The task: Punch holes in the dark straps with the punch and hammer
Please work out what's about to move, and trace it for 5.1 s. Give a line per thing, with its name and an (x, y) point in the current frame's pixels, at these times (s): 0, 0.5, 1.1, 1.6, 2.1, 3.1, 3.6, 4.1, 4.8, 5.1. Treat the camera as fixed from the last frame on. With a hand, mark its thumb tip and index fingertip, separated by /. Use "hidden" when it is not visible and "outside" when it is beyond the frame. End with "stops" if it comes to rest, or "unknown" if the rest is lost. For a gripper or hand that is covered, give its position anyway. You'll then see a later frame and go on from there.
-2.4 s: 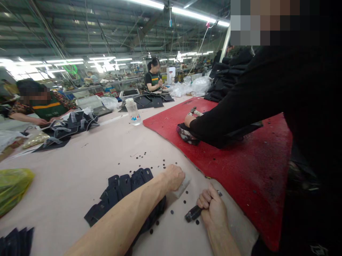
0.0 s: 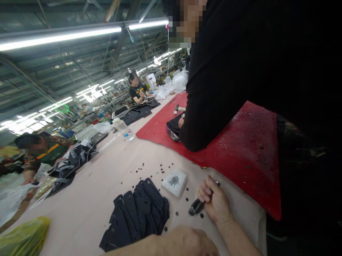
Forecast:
white wax block: (175, 183) (177, 182) (172, 189) (173, 188) (174, 186) (175, 190) (170, 193) (161, 212) stops
dark metal hole punch: (202, 201) (200, 203) (173, 183) (189, 183) (161, 173) (163, 180) (153, 194) outside hidden hidden
left hand: outside (181, 197)/(168, 176) (179, 201)/(168, 182) (177, 201)/(167, 182) (178, 202)/(167, 182) (178, 201)/(168, 186) (181, 207)/(166, 183) unknown
right hand: (209, 176)/(211, 190) (206, 176)/(211, 191) (173, 164)/(184, 171) (183, 169)/(191, 173) (161, 158)/(169, 171) (156, 171)/(164, 179) (153, 168)/(164, 180) outside unknown

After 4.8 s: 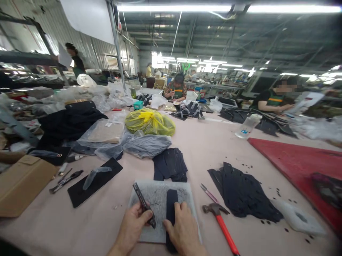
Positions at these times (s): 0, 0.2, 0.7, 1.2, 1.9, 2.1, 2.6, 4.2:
dark metal hole punch: (144, 205) (146, 194) (147, 193) (147, 194) (148, 196) (147, 195) (148, 195) (166, 185)
dark rounded strap: (172, 213) (171, 207) (171, 201) (170, 202) (179, 211) (178, 211) (169, 220) (168, 219)
left hand: (154, 209)/(152, 205) (154, 198)/(153, 194) (156, 200)/(153, 196) unknown
right hand: (171, 220)/(175, 208) (177, 216)/(176, 204) (171, 218)/(178, 200) (171, 218)/(179, 200) (181, 207)/(181, 202) (182, 208)/(190, 196) (169, 214)/(175, 196) (171, 209)/(176, 192)

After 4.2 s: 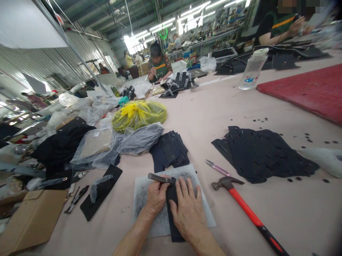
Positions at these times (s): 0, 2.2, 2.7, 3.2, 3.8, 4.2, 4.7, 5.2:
dark metal hole punch: (161, 178) (169, 177) (169, 178) (167, 177) (147, 169) (143, 184) stops
red-handled claw hammer: (247, 209) hidden (185, 188) (211, 197) (237, 207) stops
left hand: (167, 182)/(171, 180) (168, 185)/(171, 184) (168, 185)/(172, 183) (168, 184)/(171, 183) (157, 170)/(158, 171) (152, 187)/(153, 185) (151, 189)/(154, 188) (150, 189)/(153, 187)

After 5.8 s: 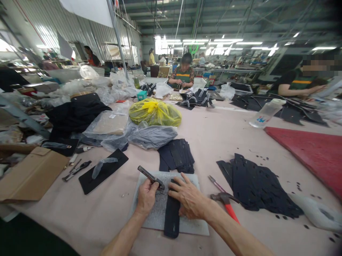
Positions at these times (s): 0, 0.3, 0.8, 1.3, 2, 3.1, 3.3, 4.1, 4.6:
dark metal hole punch: (151, 177) (148, 177) (154, 178) (164, 175) (153, 174) (171, 182) (171, 190) (172, 191) (174, 193)
dark rounded strap: (173, 208) (178, 204) (180, 208) (176, 206) (176, 205) (177, 186) stops
left hand: (158, 182)/(159, 182) (156, 182)/(157, 181) (161, 183)/(162, 182) (170, 180)/(171, 179) (161, 179)/(162, 178) (176, 191)/(179, 189) (177, 197)/(180, 195) stops
right hand: (178, 216)/(171, 197) (180, 212)/(184, 196) (177, 201)/(185, 204) (178, 209)/(178, 192) (179, 210)/(180, 195) (186, 208)/(184, 185) (188, 208)/(187, 183) stops

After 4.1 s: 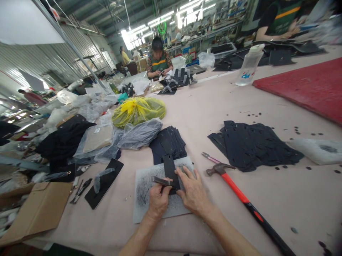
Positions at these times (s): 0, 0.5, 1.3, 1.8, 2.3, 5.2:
dark metal hole punch: (162, 182) (165, 184) (170, 183) (166, 182) (163, 183) (173, 184)
left hand: (169, 185)/(172, 182) (170, 187)/(174, 183) (171, 186)/(175, 183) (170, 187)/(174, 183) (170, 186)/(173, 181) (171, 189)/(172, 189)

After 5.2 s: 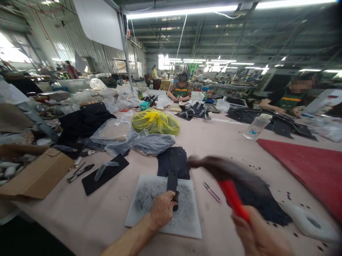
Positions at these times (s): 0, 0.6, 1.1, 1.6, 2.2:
dark metal hole punch: (176, 199) (176, 198) (172, 195) (153, 176) (153, 184)
left hand: (172, 203)/(174, 204) (173, 203)/(175, 204) (171, 202)/(175, 202) (161, 182)/(162, 183) (159, 189)/(159, 191)

